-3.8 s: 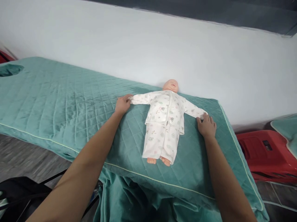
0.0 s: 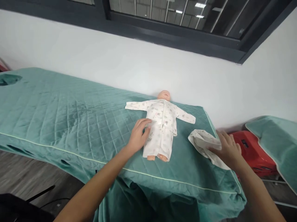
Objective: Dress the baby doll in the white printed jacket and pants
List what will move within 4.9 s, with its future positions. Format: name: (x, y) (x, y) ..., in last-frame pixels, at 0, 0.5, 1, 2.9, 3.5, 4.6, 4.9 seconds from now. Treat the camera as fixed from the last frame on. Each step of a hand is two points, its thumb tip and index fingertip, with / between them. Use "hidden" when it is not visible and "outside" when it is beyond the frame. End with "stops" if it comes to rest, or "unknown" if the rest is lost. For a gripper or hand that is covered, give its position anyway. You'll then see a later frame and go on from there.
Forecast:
white printed baby jacket: (162, 115) (162, 114) (162, 114) (161, 113) (160, 114) (150, 106) (145, 111)
white garment with teal motifs: (207, 147) (198, 131) stops
left hand: (150, 126)/(153, 122) (163, 101)/(165, 101) (163, 102)/(165, 104) (164, 114)/(163, 115) (165, 110)/(162, 113) (149, 103)/(149, 101) (140, 104)/(140, 102)
right hand: (205, 143)/(212, 131) (166, 103)/(167, 101) (167, 103)/(168, 100) unknown

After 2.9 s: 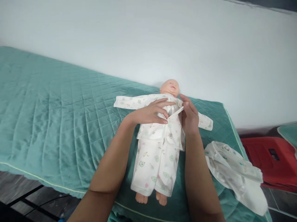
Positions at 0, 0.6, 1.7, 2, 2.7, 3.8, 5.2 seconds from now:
baby doll: (163, 123) (163, 123) (163, 123) (163, 123) (164, 123) (166, 123) (162, 114)
white printed baby jacket: (163, 120) (162, 124) (150, 104) (143, 111) (138, 113) (137, 116) (190, 131)
left hand: (170, 124)/(168, 124) (171, 117)/(165, 121) (148, 100)/(149, 95) (135, 100)/(135, 97) (136, 100)/(137, 98) (133, 102)/(137, 96) (190, 113)/(189, 111)

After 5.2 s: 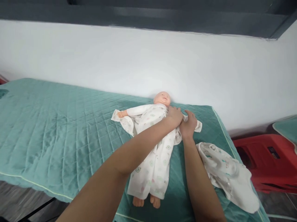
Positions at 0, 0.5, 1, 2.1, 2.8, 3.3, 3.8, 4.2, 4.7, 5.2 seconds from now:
baby doll: (154, 122) (150, 121) (148, 119) (149, 128) (151, 124) stops
white printed baby jacket: (178, 134) (177, 131) (176, 130) (173, 131) (183, 130) stops
white printed baby pants: (152, 162) (152, 162) (152, 162) (152, 162) (146, 148) (147, 150) (147, 156) (146, 158) (148, 160) (147, 157)
left hand: (178, 118)/(178, 117) (173, 118)/(175, 116) (171, 115)/(175, 113) (164, 113)/(163, 110) (137, 109)/(140, 108) (149, 111)/(148, 106) (148, 118)/(150, 119) (150, 121)/(148, 121) (136, 131)/(134, 130) (133, 132)/(136, 128)
right hand: (183, 119)/(185, 111) (187, 121)/(188, 112) (188, 120)/(190, 114) (184, 114)/(184, 112) (162, 118)/(164, 113) (159, 121)/(164, 112) (156, 124)/(162, 113) (153, 126)/(158, 128) (164, 130)/(173, 140) (157, 151)/(159, 133)

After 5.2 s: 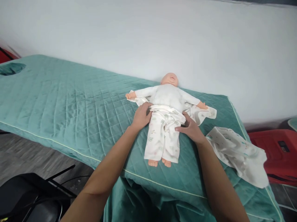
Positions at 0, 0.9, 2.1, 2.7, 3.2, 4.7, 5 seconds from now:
white printed baby pants: (164, 134) (166, 139) (166, 132) (167, 139) (165, 141) (159, 141) (159, 166)
left hand: (150, 111)/(153, 107) (151, 126)/(152, 121) (159, 115)/(160, 109) (153, 129)/(153, 130) (153, 125)/(153, 127) (148, 139)/(149, 138) (148, 152)/(145, 152)
right hand: (175, 128)/(176, 114) (181, 123)/(181, 126) (174, 127)/(178, 125) (182, 126)/(182, 129) (177, 148)/(179, 145) (161, 159)/(167, 149) (168, 176)/(166, 165)

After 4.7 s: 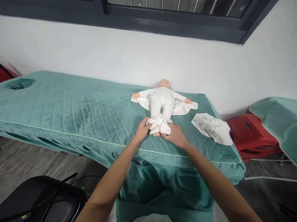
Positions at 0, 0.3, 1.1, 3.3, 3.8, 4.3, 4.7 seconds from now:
baby doll: (162, 100) (162, 100) (162, 100) (129, 91) (116, 90) stops
white printed baby jacket: (181, 108) (181, 108) (181, 108) (181, 108) (181, 108) (174, 107) (164, 105)
white printed baby pants: (159, 125) (161, 138) (168, 126) (129, 118) stops
left hand: (151, 122)/(152, 123) (153, 128)/(151, 130) (129, 59)/(131, 64) (121, 90)/(125, 95) (107, 89)/(110, 97) (125, 141)/(130, 127) (133, 124)/(137, 122)
right hand: (162, 135)/(165, 128) (167, 135)/(165, 134) (214, 50)/(207, 76) (135, 78)/(142, 79) (128, 80)/(131, 80) unknown

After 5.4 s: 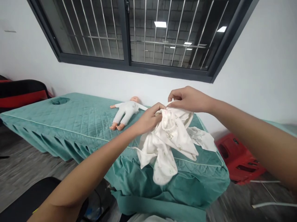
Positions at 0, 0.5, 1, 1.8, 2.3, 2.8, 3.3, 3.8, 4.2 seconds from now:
white printed baby jacket: (179, 131) (182, 149) (158, 139) (12, 199) (51, 206) (80, 173) stops
white printed baby pants: (155, 154) (151, 139) (152, 162) outside outside (92, 170) stops
white garment with teal motifs: (203, 138) (203, 138) (203, 138) (203, 138) (203, 138) (200, 138) (188, 132) (161, 128) (161, 130)
left hand: (165, 113)/(166, 113) (159, 117)/(160, 115) (165, 132)/(164, 117) (22, 208)/outside (52, 213)/(38, 219) (132, 158)/(136, 152) (169, 130)/(168, 125) (156, 125)/(156, 125) (150, 122)/(152, 122)
right hand: (169, 105)/(170, 105) (176, 125)/(172, 122) (155, 139)/(154, 130) (164, 142)/(164, 143) (167, 142)/(166, 143) (191, 140)/(192, 135) (186, 128)/(189, 125) (161, 126)/(164, 119) (167, 126)/(168, 121)

